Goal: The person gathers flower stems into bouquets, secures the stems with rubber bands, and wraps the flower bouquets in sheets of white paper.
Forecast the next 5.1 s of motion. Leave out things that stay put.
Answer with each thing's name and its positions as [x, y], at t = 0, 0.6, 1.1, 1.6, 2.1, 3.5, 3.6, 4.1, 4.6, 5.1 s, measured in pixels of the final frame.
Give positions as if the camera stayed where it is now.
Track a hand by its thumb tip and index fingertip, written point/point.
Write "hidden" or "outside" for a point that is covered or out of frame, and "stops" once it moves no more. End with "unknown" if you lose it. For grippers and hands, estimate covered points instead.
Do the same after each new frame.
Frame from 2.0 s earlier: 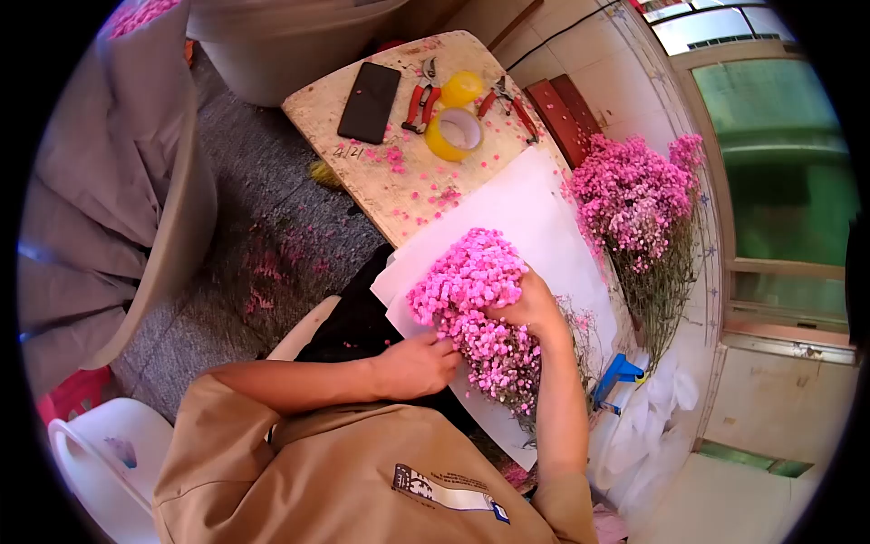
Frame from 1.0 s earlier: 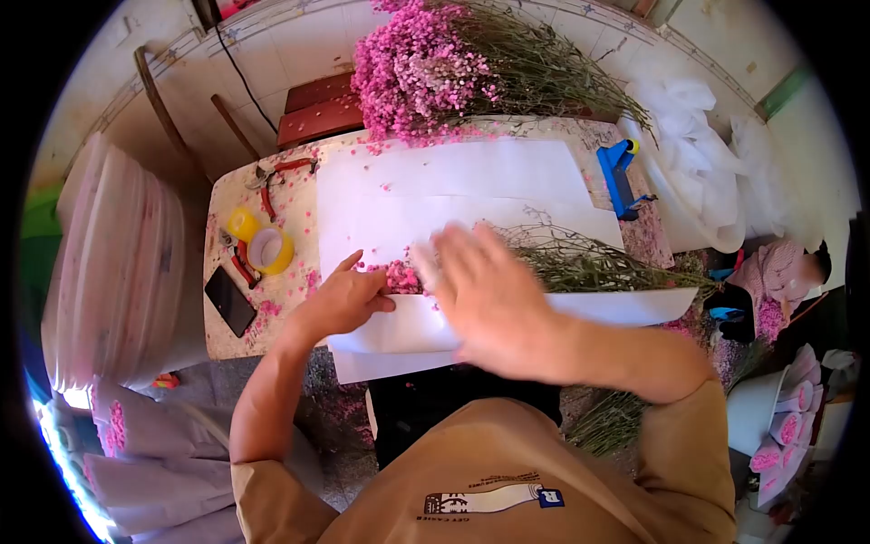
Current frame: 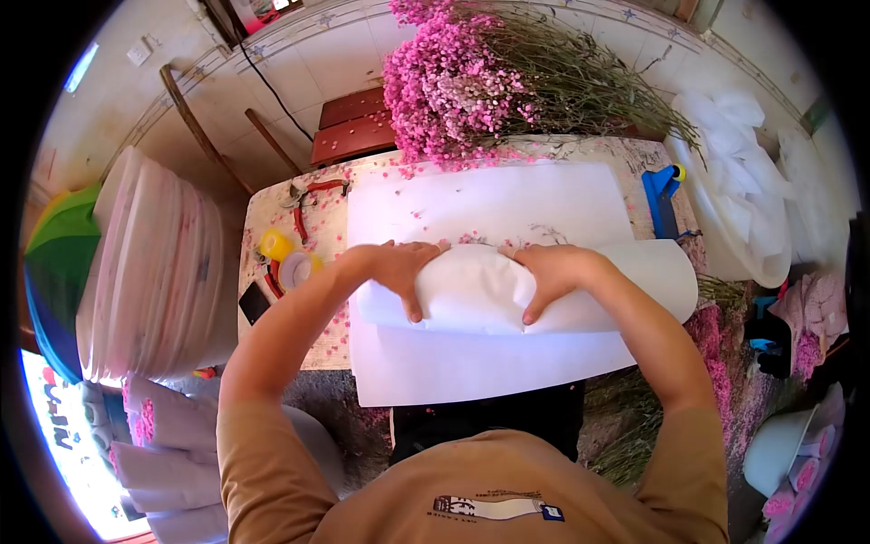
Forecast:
pink flower bouquet: [503, 283] [497, 326] [503, 310] [515, 277] [511, 287] [376, 349] [379, 347] [378, 350] [380, 351] [372, 354]
white wrapping paper sheet: [489, 279] [486, 323] [497, 312] [503, 277] [500, 285] [457, 344] [462, 341] [460, 347] [485, 339] [505, 339]
left hand: [412, 323]/[445, 248] [416, 347]/[440, 299] [440, 334]/[468, 279] [441, 289]/[465, 245] [442, 305]/[454, 261] [369, 388]/[361, 376] [377, 386]/[371, 378] [368, 387]/[360, 381] [461, 370]/[465, 332] [481, 376]/[468, 324]
right hand: [534, 325]/[508, 254] [531, 342]/[511, 314] [526, 318]/[519, 284] [538, 304]/[521, 263] [534, 318]/[519, 262] [494, 378]/[469, 309] [495, 378]/[473, 309] [497, 380]/[478, 309] [497, 375]/[485, 312] [515, 370]/[502, 328]

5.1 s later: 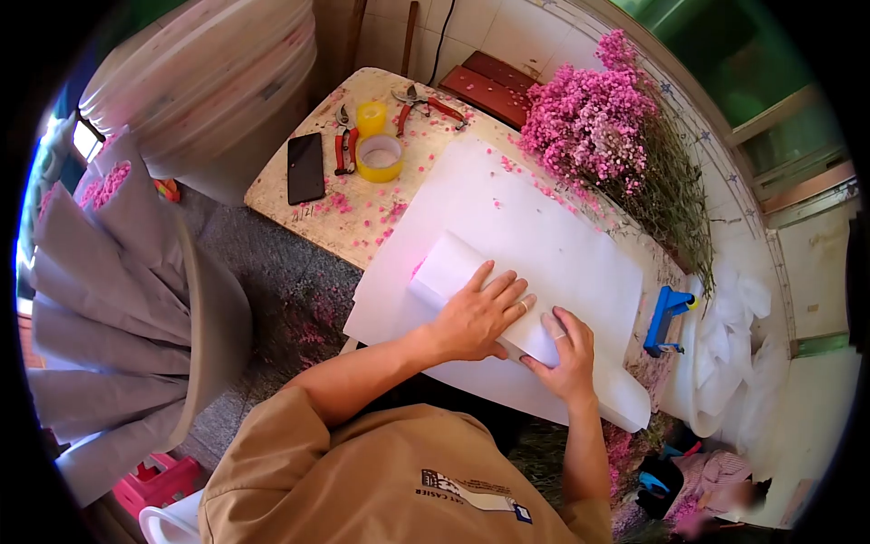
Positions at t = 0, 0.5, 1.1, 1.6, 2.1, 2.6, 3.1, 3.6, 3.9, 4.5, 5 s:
pink flower bouquet: [417, 271] [417, 267] [419, 267] [418, 270] [573, 347] [580, 352] [569, 342] [556, 335] [574, 347] [582, 353] [561, 343]
white wrapping paper sheet: [527, 330] [530, 327] [531, 325] [531, 328] [570, 342] [578, 347] [566, 339] [556, 331] [573, 345] [581, 350] [561, 343]
left hand: [509, 347]/[532, 297] [518, 347]/[533, 295] [519, 344]/[532, 294] [515, 348]/[534, 294] [498, 349]/[547, 295] [502, 349]/[548, 295] [501, 345]/[546, 292] [507, 340]/[541, 288] [534, 308]/[538, 290] [536, 307]/[541, 291] [453, 261]/[451, 230]
right hand: [529, 359]/[552, 317] [529, 363]/[548, 293] [530, 362]/[548, 292] [527, 359]/[551, 292] [675, 328]/[674, 327] [697, 344]/[691, 350] [667, 369]/[668, 377] [521, 335]/[529, 352] [584, 376]/[585, 382] [692, 345]/[686, 350] [658, 363]/[657, 367]

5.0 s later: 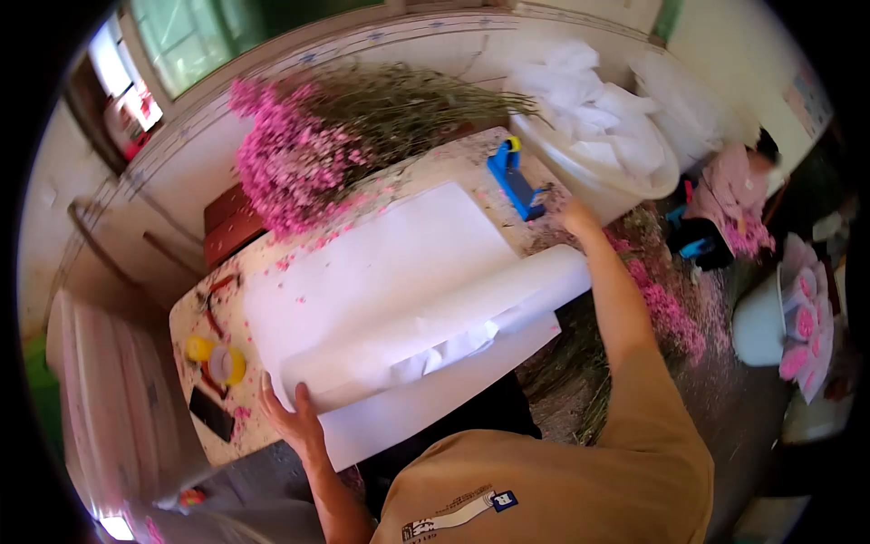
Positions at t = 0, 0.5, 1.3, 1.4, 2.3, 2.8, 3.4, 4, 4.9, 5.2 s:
pink flower bouquet: [435, 329] [418, 342] [408, 337] [424, 335] [420, 306] [434, 315] [409, 335] [391, 321] [459, 262] [463, 264]
white wrapping paper sheet: [435, 329] [404, 348] [395, 347] [411, 344] [402, 315] [390, 333] [384, 345] [374, 321] [442, 264] [455, 261]
left hand: [301, 385]/[277, 375] [291, 394]/[296, 399] [300, 399]/[282, 395] [333, 388]/[306, 368] [363, 344]/[363, 297] [410, 324]/[422, 295] [478, 334]/[482, 288] [456, 302]/[492, 286] [528, 259]/[531, 246] [527, 254]/[531, 243]
right hand: [555, 211]/[560, 215] [306, 393]/[326, 398] [401, 355]/[378, 312] [449, 343]/[420, 304] [484, 301]/[469, 273] [510, 301]/[503, 287] [510, 307]/[501, 276] [500, 291]/[491, 253] [547, 173]/[550, 176] [572, 204]/[571, 206]

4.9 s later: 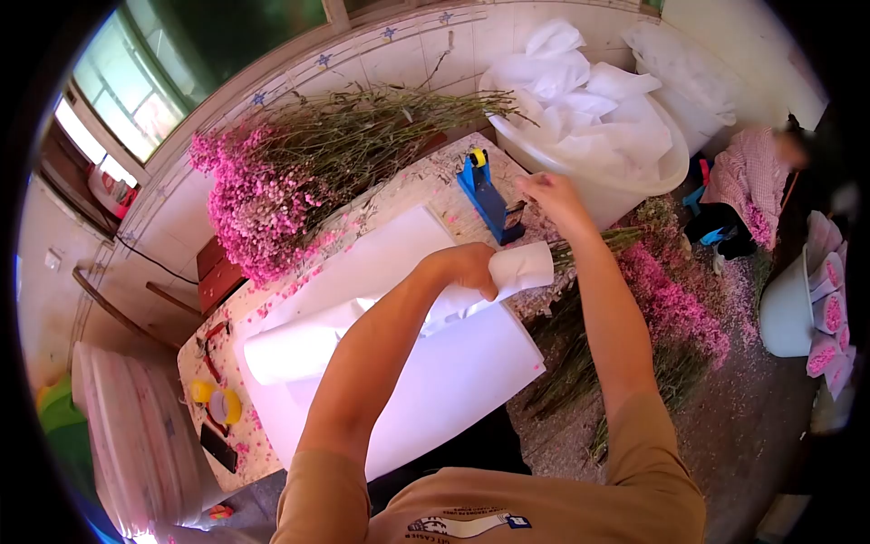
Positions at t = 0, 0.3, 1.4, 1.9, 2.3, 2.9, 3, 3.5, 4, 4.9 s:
pink flower bouquet: [428, 299] [434, 300] [431, 309] [411, 333] [375, 349] [365, 332] [371, 337] [391, 336] [391, 336] [411, 306]
white wrapping paper sheet: [401, 310] [416, 304] [405, 314] [385, 341] [345, 365] [333, 344] [339, 349] [364, 345] [364, 345] [371, 313]
red-handled pruning shears: [209, 344] [209, 344] [209, 344] [209, 344] [209, 344] [209, 344] [209, 343] [194, 322] [486, 370] [619, 319]
left hand: [490, 301]/[498, 282] [490, 295]/[500, 277] [509, 297]/[522, 270] [505, 311]/[511, 273] [479, 347]/[476, 302] [207, 369]/[203, 364] [212, 365]/[212, 363] [200, 353]/[203, 344] [451, 397]/[450, 357] [465, 320]/[477, 284]
right hand: [508, 195]/[517, 195] [530, 238]/[533, 238] [515, 229]/[520, 234] [530, 271]/[531, 254] [501, 353]/[481, 320] [428, 357]/[413, 313] [429, 357]/[412, 316] [416, 354]/[419, 310] [485, 394]/[464, 368] [618, 322]/[618, 310]

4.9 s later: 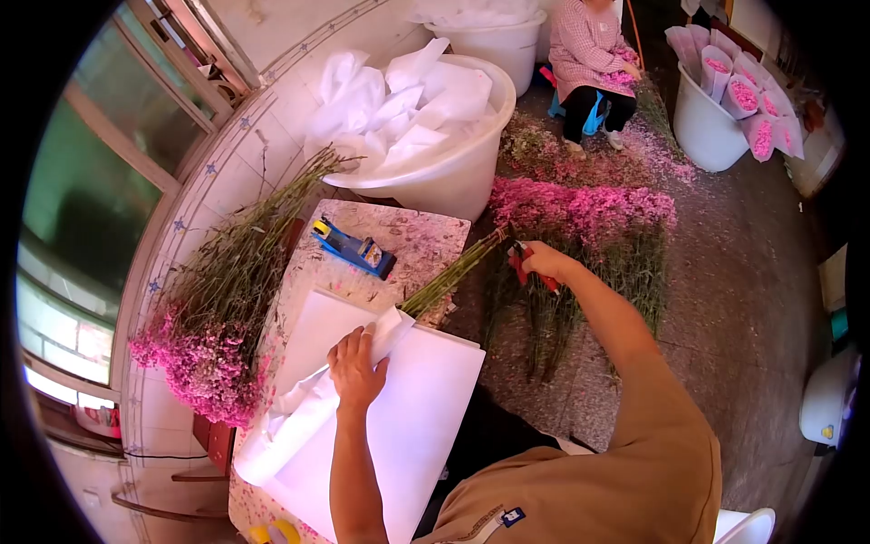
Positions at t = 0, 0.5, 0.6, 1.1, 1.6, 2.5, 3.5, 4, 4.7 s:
pink flower bouquet: [347, 374] [348, 370] [345, 372] [321, 394] [290, 446] [287, 437] [404, 447] [449, 471] [451, 482]
white wrapping paper sheet: [321, 398] [321, 395] [319, 396] [307, 408] [284, 450] [282, 442] [447, 473] [474, 504] [469, 461]
red-handled pruning shears: [525, 265] [538, 272] [529, 265] [494, 304] [283, 473] [243, 494] stops
left hand: [385, 360]/[371, 328] [385, 358]/[371, 326] [385, 358]/[372, 327] [392, 363]/[372, 339] [292, 504]/[282, 499] [309, 495]/[301, 485] [432, 501]/[384, 452] [436, 501]/[408, 467] [394, 496]/[388, 491]
right hand: [523, 269]/[517, 259] [528, 274]/[527, 269] [522, 269]/[521, 262] [490, 311]/[482, 303] [365, 466]/[357, 451] [303, 417]/[289, 396] [472, 479]/[437, 411] [493, 470]/[473, 412] [479, 473]/[456, 437]

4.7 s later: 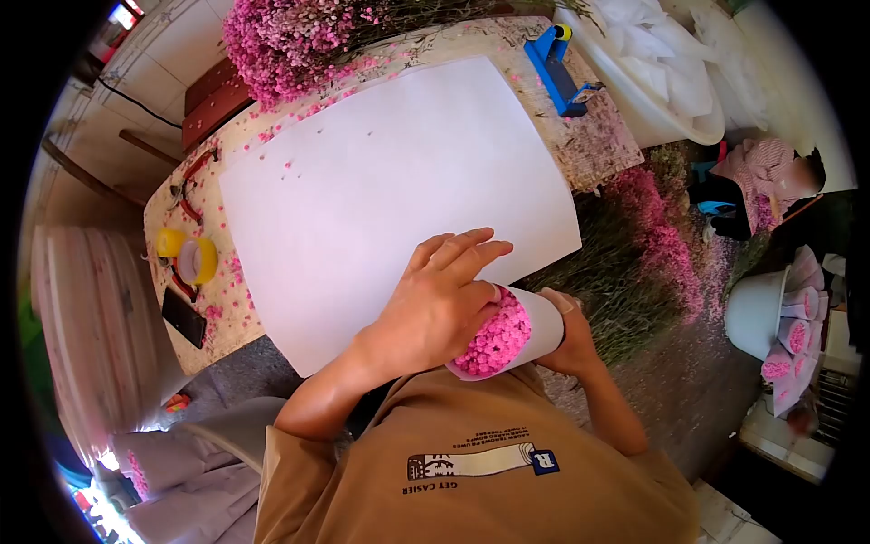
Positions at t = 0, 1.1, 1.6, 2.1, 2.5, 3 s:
pink flower bouquet: [495, 335] [487, 321] [487, 320] [481, 314] stops
left hand: [489, 311]/[489, 300] [455, 320]/[461, 305] [455, 315]/[457, 310] [389, 352]/[417, 341] [455, 330]/[456, 321] [400, 296]/[396, 290]

